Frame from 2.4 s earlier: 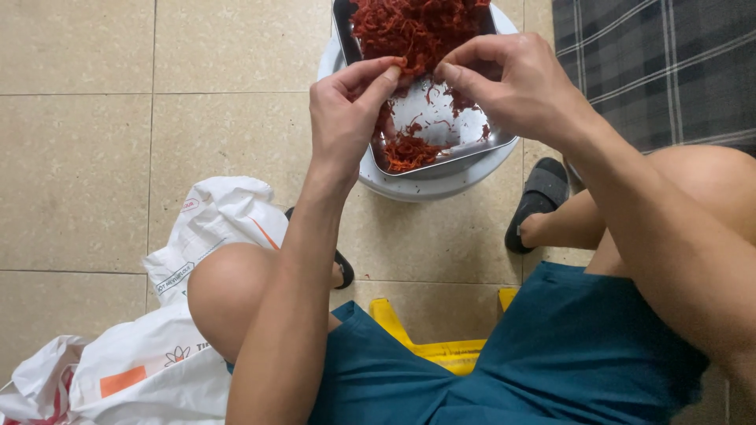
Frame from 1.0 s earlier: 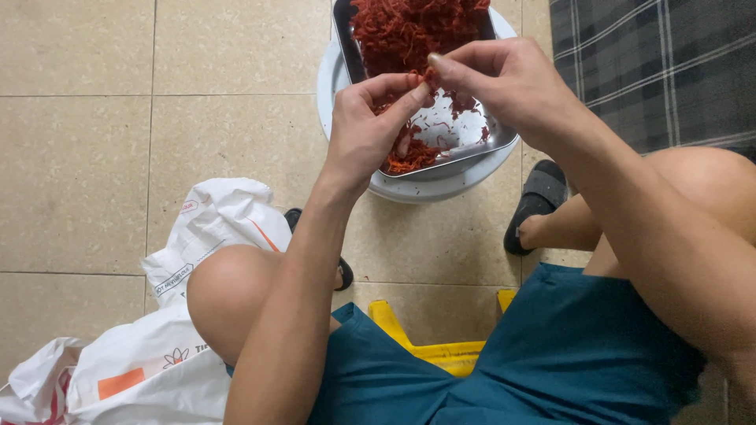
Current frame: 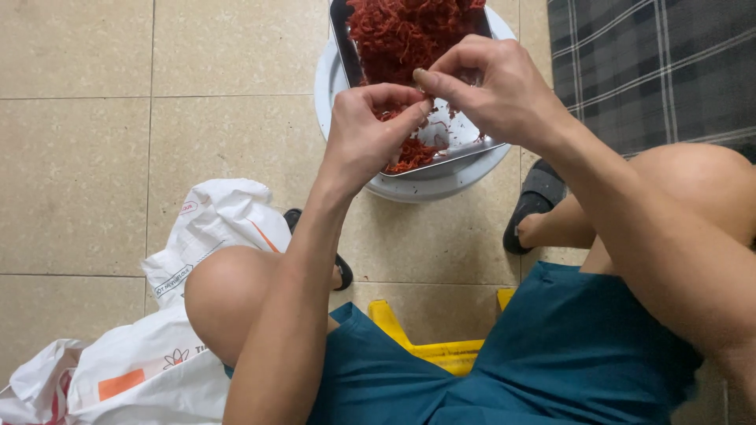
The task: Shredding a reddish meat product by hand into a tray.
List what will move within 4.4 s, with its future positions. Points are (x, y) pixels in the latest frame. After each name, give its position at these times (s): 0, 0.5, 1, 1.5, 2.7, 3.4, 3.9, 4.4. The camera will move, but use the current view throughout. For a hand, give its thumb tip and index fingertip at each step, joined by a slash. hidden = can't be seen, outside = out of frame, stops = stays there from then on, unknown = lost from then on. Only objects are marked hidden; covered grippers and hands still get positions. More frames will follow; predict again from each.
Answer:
handful of reddish shredded meat: (421, 102) (424, 85) (417, 89) (410, 87) (415, 80) (413, 84) (405, 80) (416, 81)
left hand: (427, 109)/(426, 104) (420, 99)/(419, 95) (411, 92)/(410, 91) (413, 99)/(400, 51) (404, 92)/(408, 75) (407, 91)/(410, 84) (402, 86)/(403, 72) (412, 92)/(412, 75)
right hand: (425, 82)/(430, 85) (434, 63)/(435, 70) (444, 54)/(450, 65) (432, 84)/(429, 83) (441, 69)/(436, 65) (431, 75)/(426, 73) (429, 91)/(427, 79) (433, 76)/(431, 75)

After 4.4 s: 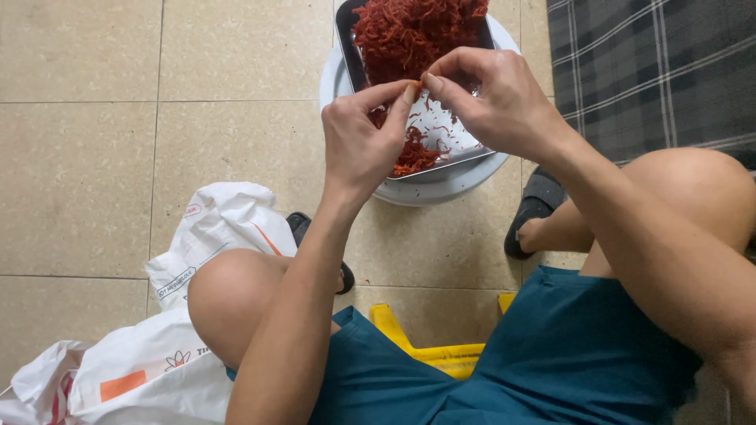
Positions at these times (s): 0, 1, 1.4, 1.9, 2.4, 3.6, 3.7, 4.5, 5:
handful of reddish shredded meat: (415, 86) (408, 84) (413, 82) (396, 85) (412, 89) stops
left hand: (410, 98)/(411, 81) (399, 88)/(408, 81) (413, 98)/(415, 86) (391, 92)/(398, 86) (407, 95)/(416, 98) (405, 107)/(414, 104) (402, 107)/(408, 98) stops
right hand: (431, 82)/(429, 80) (428, 92)/(422, 86) (427, 91)/(427, 86) (457, 57)/(453, 49) (425, 94)/(421, 84) (424, 101)/(422, 94) (427, 95)/(425, 91) (428, 107)/(427, 102) (430, 107)/(428, 101)

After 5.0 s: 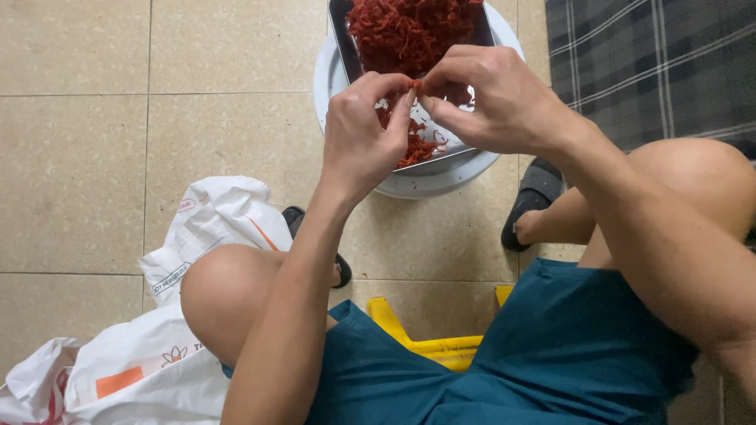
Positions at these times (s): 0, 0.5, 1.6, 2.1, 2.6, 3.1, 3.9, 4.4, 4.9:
handful of reddish shredded meat: (413, 86) (418, 82) (407, 121) (392, 116) (400, 99) (406, 87) (418, 87) (400, 115) (395, 111)
left hand: (407, 100)/(412, 88) (411, 99)/(413, 83) (411, 126)/(401, 122) (371, 60)/(383, 39) (384, 64)/(408, 50) (408, 80)/(411, 101) (413, 94)/(420, 91) (396, 115)/(403, 126) (404, 102)/(400, 121)
right hand: (430, 99)/(428, 93) (430, 91)/(430, 87) (429, 120)/(442, 101) (418, 98)/(437, 97) (422, 75)/(422, 79) (455, 34)/(450, 42) (426, 67)/(425, 86) (443, 91)/(437, 81) (457, 109)/(428, 105)

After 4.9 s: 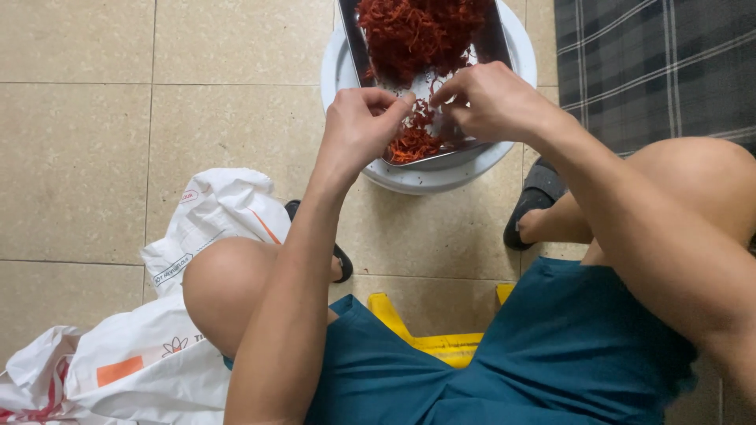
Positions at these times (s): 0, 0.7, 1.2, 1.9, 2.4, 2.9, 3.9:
handful of reddish shredded meat: (402, 109) (398, 87) (402, 80) (411, 75) (417, 73) stops
left hand: (410, 100)/(406, 119) (405, 102)/(408, 57) (416, 100)/(412, 62) (422, 93)/(418, 86) (420, 93)/(417, 83) (418, 98)/(420, 94) (413, 85)/(419, 86)
right hand: (463, 109)/(434, 104) (414, 78)/(415, 78) (435, 50)/(427, 61) (423, 65)/(431, 74) (436, 61)/(435, 67) (447, 46)/(441, 62) (434, 55)/(438, 70)

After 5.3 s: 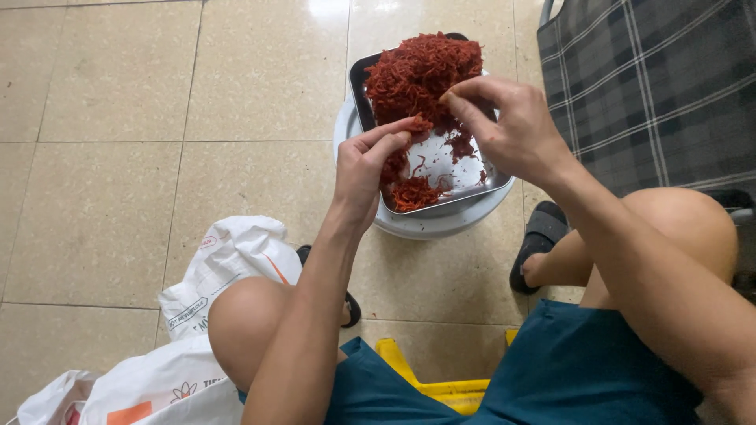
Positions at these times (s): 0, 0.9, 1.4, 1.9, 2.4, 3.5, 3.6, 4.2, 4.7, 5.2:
handful of reddish shredded meat: (413, 128) (407, 126) (423, 131) (420, 126) (409, 136) (417, 140) (418, 146) (402, 158) (414, 141) (416, 138)
left hand: (402, 139)/(415, 121) (396, 134)/(400, 125) (418, 141)/(427, 133) (414, 136)/(420, 132) (407, 139)/(413, 135) (419, 152)/(420, 143) (418, 155)/(420, 147) (406, 133)/(416, 149) (418, 150)/(419, 137) (417, 144)/(418, 137)
right hand: (452, 105)/(446, 100) (460, 87)/(457, 97) (433, 116)/(435, 121) (436, 116)/(435, 118) (458, 96)/(456, 96) (426, 137)/(429, 129) (436, 120)/(437, 117) (443, 152)/(436, 146) (432, 138)/(430, 135) (436, 137)/(431, 131)

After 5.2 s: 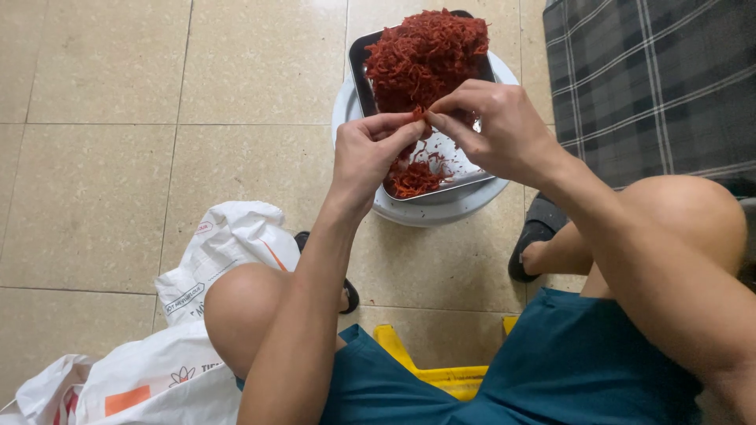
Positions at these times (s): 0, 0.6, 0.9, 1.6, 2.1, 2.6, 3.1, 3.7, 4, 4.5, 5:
handful of reddish shredded meat: (417, 120) (401, 125) (414, 117) (416, 117) (415, 119) (410, 128) (412, 120) (413, 123) (407, 124) (414, 142) (401, 157)
left hand: (418, 127)/(420, 119) (392, 114)/(410, 113) (407, 119)/(412, 114) (414, 119)/(417, 113) (420, 131)/(416, 119) (424, 137)/(419, 127) (423, 131)/(415, 122) (414, 120)/(416, 114) (421, 132)/(416, 122) (423, 147)/(427, 134) (407, 160)/(409, 156)
right hand: (438, 120)/(433, 113) (442, 106)/(439, 104) (437, 108)/(436, 104) (443, 99)/(440, 98) (437, 106)/(437, 105) (438, 95)/(443, 102) (440, 106)/(441, 106) (445, 109)/(426, 76) (441, 110)/(421, 78) (435, 138)/(423, 99) (451, 140)/(433, 106)

